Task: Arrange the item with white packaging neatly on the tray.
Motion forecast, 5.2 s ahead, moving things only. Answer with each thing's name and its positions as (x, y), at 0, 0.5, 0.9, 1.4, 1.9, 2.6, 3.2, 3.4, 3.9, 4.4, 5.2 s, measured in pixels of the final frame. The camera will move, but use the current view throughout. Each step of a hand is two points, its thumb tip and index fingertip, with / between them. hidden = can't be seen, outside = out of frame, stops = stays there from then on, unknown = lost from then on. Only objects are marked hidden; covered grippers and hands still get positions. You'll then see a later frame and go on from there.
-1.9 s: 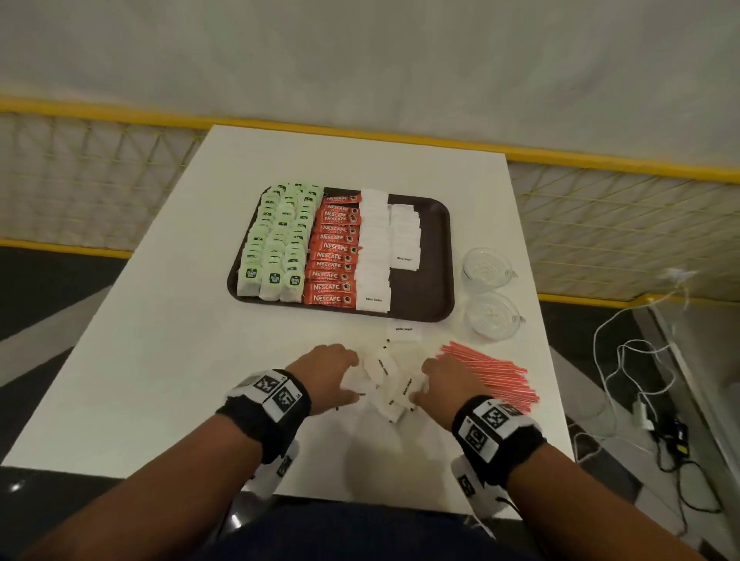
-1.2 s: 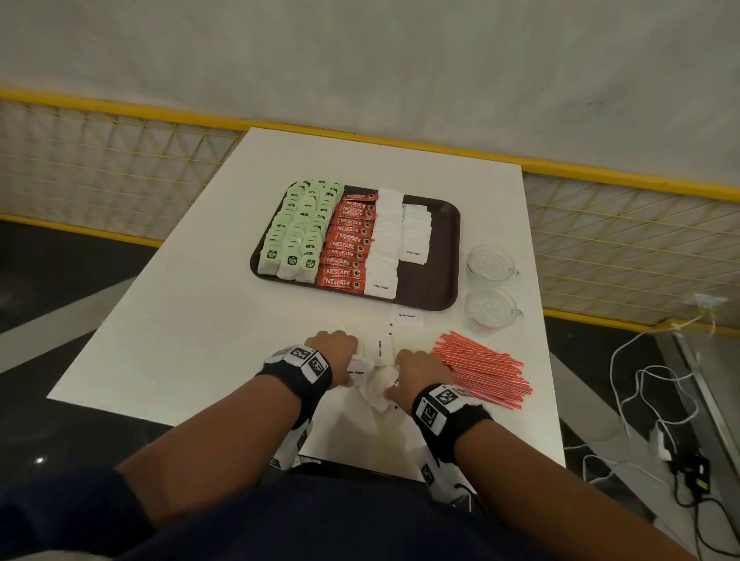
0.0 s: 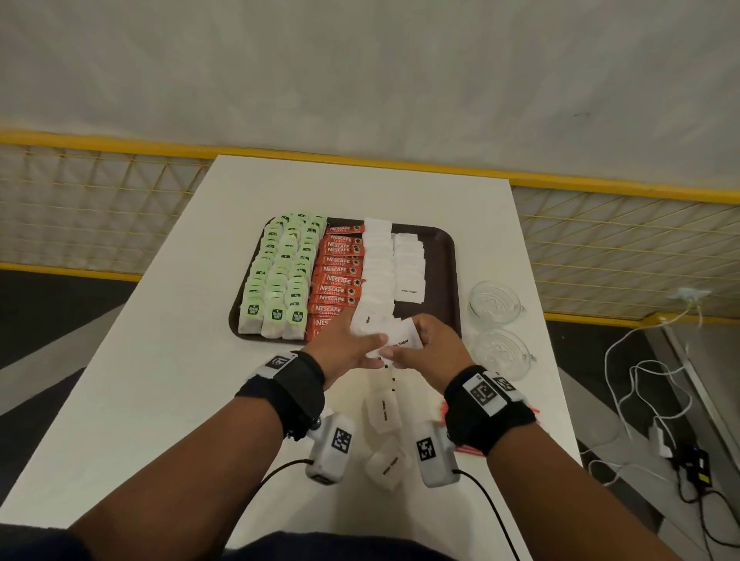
bunch of white sugar packets: (384, 332) (361, 285) (359, 286) (362, 287) (360, 295) (361, 299) (375, 312) (367, 310) (373, 317) (392, 322) (411, 330)
left hand: (388, 336)/(385, 310) (365, 289)/(364, 273) (360, 292)/(361, 274) (362, 288)/(371, 274) (357, 294)/(365, 283) (354, 298)/(362, 288) (376, 313)/(377, 297) (361, 304)/(371, 295) (366, 309)/(369, 307) (387, 314)/(389, 307) (347, 338)/(351, 337)
right hand: (385, 350)/(399, 334) (425, 305)/(429, 301) (419, 298)/(431, 299) (419, 297)/(418, 297) (418, 302)/(432, 306) (426, 309)/(429, 308) (391, 300)/(395, 302) (419, 302)/(423, 304) (423, 306)/(433, 313) (403, 319)/(405, 318) (422, 342)/(421, 343)

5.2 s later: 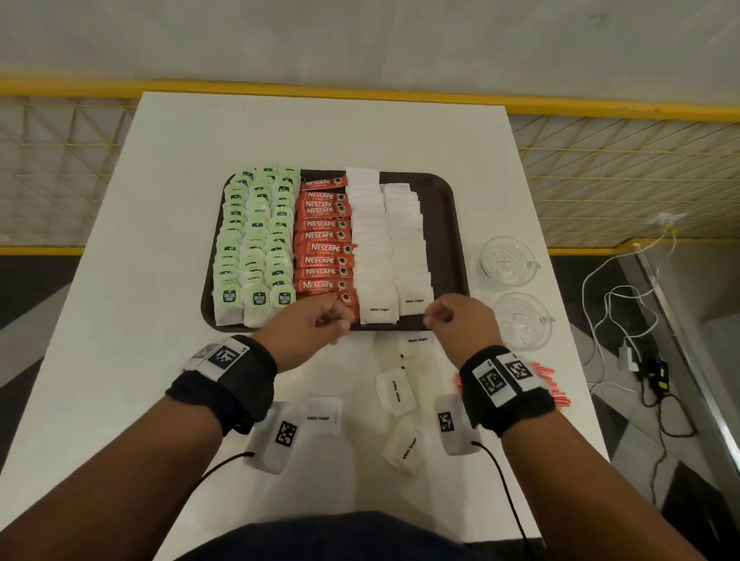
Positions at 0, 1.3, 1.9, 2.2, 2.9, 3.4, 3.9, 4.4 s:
bunch of white sugar packets: (395, 392) (395, 392) (412, 383) (403, 421) (389, 423) (392, 381) (381, 333) (355, 319)
left hand: (349, 323)/(353, 320) (329, 426)/(326, 406) (401, 416)/(388, 398) (398, 418)/(385, 391) (394, 422)/(376, 408) (381, 376)/(377, 359) (385, 343)/(367, 309) (353, 317)/(347, 296)
right hand: (431, 315)/(429, 315) (407, 383)/(408, 344) (419, 418)/(426, 379) (416, 473)/(417, 423) (403, 474)/(416, 444) (405, 413)/(409, 389) (400, 347)/(409, 333) (431, 300)/(422, 295)

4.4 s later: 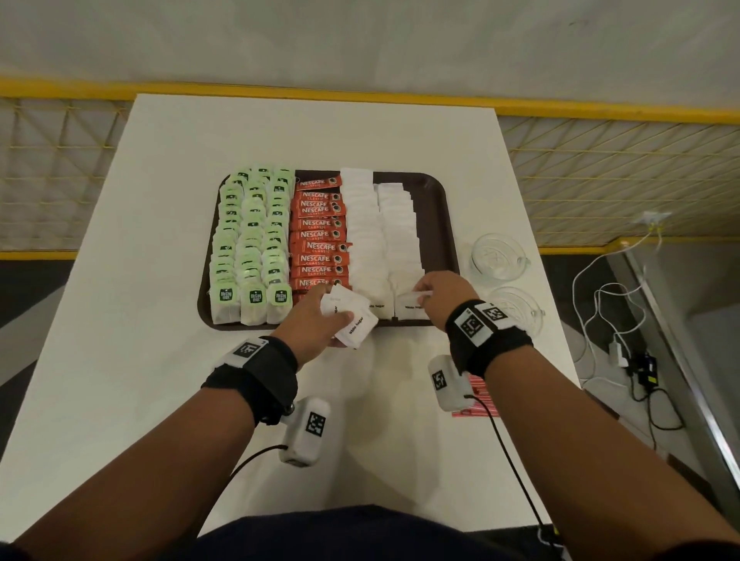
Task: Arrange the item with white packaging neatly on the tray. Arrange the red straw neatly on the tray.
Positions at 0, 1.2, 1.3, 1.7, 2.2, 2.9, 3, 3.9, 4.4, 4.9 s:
bunch of white sugar packets: (350, 316) (354, 287) (359, 292) (360, 295) (362, 302) (326, 286) (333, 291) (412, 304) stops
bundle of red straws: (476, 405) (476, 405) (476, 405) (476, 405) (476, 405) (476, 405) (476, 405) (476, 405) (476, 405) (512, 400)
left hand: (349, 314)/(343, 293) (348, 286)/(354, 277) (354, 288)/(355, 280) (345, 291)/(352, 280) (369, 298)/(365, 290) (323, 285)/(328, 275) (332, 289)/(327, 277) (375, 294)/(368, 282) (449, 338)/(447, 335) (503, 414)/(506, 378)
right hand: (425, 296)/(416, 292) (423, 305)/(435, 301) (414, 295)/(426, 292) (389, 294)/(393, 290) (372, 286)/(375, 285) (386, 295)/(385, 292) (385, 297)/(386, 292) (435, 304)/(434, 302) (485, 353)/(487, 346) (527, 422)/(524, 387)

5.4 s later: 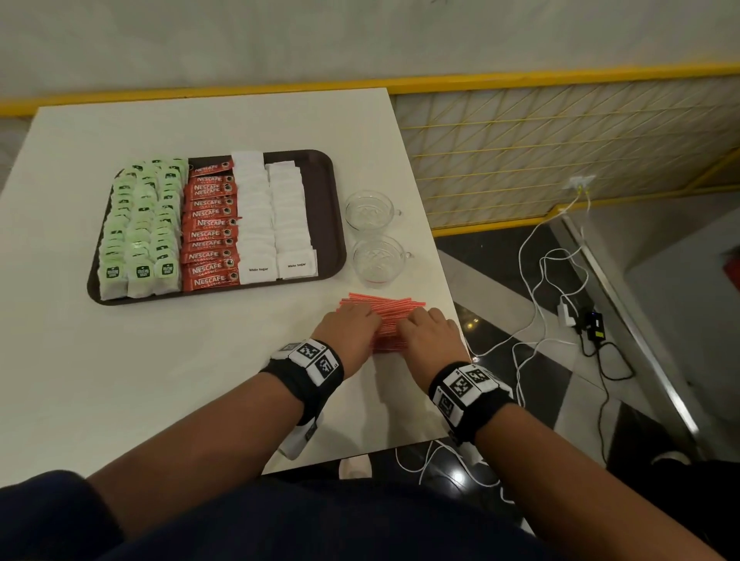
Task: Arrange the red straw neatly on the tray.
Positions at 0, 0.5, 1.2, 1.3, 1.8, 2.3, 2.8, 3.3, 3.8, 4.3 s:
bundle of red straws: (388, 338) (385, 339) (383, 354) (382, 355) (364, 350) (284, 303) outside outside outside outside
left hand: (370, 337)/(373, 328) (370, 343)/(375, 332) (376, 349)/(374, 340) (375, 351)/(374, 342) (345, 349)/(350, 344) (289, 287)/(280, 289) (164, 149)/(208, 119) outside/(13, 101) outside/(20, 80) (167, 175)/(107, 204)
right hand: (410, 343)/(401, 332) (405, 342)/(396, 334) (392, 352)/(389, 340) (390, 353)/(388, 342) (386, 352)/(382, 342) (309, 313)/(321, 304) (167, 220)/(166, 215) (144, 93)/(171, 164) (159, 41)/(150, 130) (1, 6)/(39, 62)

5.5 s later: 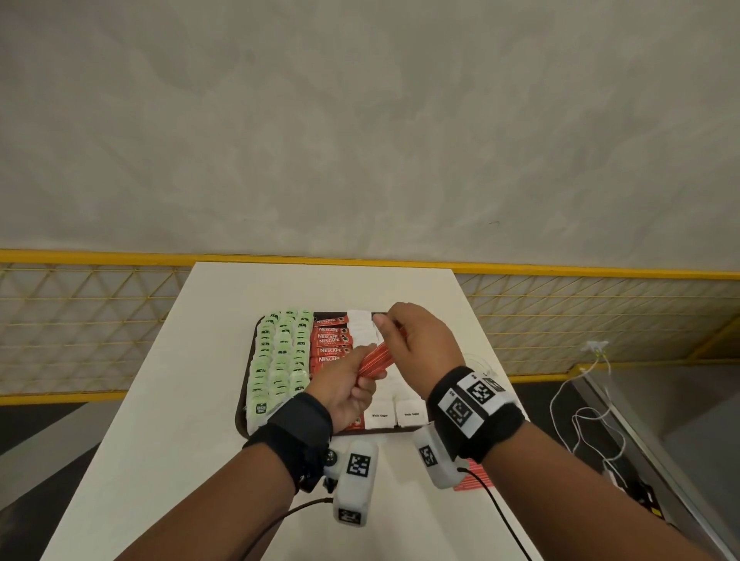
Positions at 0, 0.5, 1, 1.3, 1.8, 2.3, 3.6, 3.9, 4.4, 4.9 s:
bundle of red straws: (375, 362) (370, 352) (383, 339) (417, 347) (435, 386) (427, 388) stops
bundle of red straws: (472, 478) (472, 478) (472, 478) (472, 478) (472, 478) (472, 478) (472, 478) (492, 470) (485, 475) (486, 477)
left hand: (372, 344)/(381, 360) (355, 346)/(367, 354) (365, 340)/(376, 345) (397, 345)/(407, 359) (383, 430)/(382, 422) (366, 423)/(376, 422) (471, 457)/(461, 442) (488, 495)/(469, 453) (479, 470)/(475, 460) (479, 469)/(477, 459)
right hand: (377, 314)/(389, 335) (389, 304)/(377, 278) (372, 344)/(382, 326) (400, 336)/(403, 346) (426, 379)/(433, 381) (417, 381)/(427, 379) (487, 462)/(484, 459) (510, 489)/(509, 467) (510, 482)/(501, 467) (503, 488)/(499, 469)

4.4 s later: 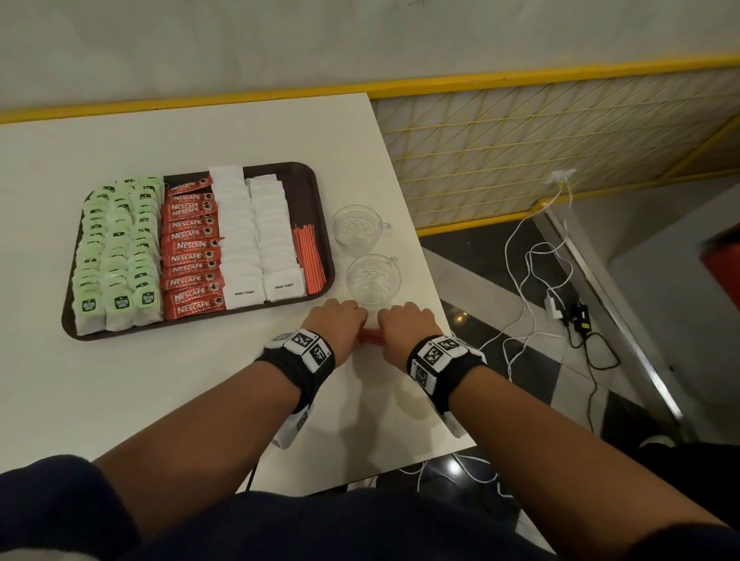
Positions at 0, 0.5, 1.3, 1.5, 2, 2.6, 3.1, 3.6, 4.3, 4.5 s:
bundle of red straws: (370, 335) (372, 337) (371, 348) (364, 349) (287, 305) outside outside (74, 195) (117, 242) (114, 217)
left hand: (359, 333)/(357, 323) (359, 333)/(361, 322) (356, 346)/(357, 337) (351, 350)/(352, 340) (278, 313)/(271, 305) outside/(37, 249) outside (143, 210)/(140, 220) (174, 250)/(144, 276) (84, 194)/(153, 261)
right hand: (390, 340)/(386, 326) (384, 347)/(384, 328) (381, 346)/(382, 339) (376, 354)/(374, 343) (291, 315)/(308, 332) (45, 284)/(52, 286) (95, 121)/(77, 209) outside/(47, 116) (93, 174)/(126, 195) (102, 134)/(138, 169)

